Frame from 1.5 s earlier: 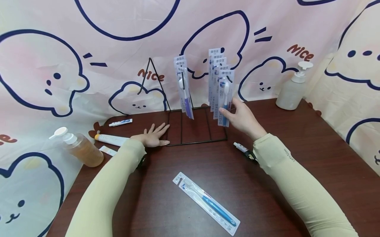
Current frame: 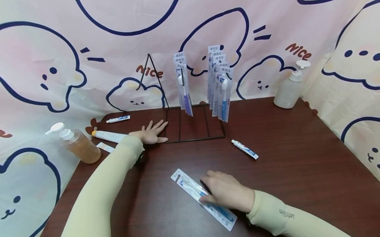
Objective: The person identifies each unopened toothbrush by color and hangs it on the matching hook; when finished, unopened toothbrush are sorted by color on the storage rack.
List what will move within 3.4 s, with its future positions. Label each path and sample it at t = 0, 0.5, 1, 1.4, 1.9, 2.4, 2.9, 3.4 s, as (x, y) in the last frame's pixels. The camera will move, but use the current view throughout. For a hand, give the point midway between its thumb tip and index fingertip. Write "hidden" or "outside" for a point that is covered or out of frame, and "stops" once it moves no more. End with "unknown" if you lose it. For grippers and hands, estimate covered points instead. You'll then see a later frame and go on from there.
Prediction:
packaged blue toothbrush: (203, 198) (212, 184) (211, 162) (219, 133) (229, 106) (228, 103) (225, 100) hidden
right hand: (198, 189) (206, 180) (210, 165) (216, 137) (224, 109) (223, 105) (221, 106) unknown

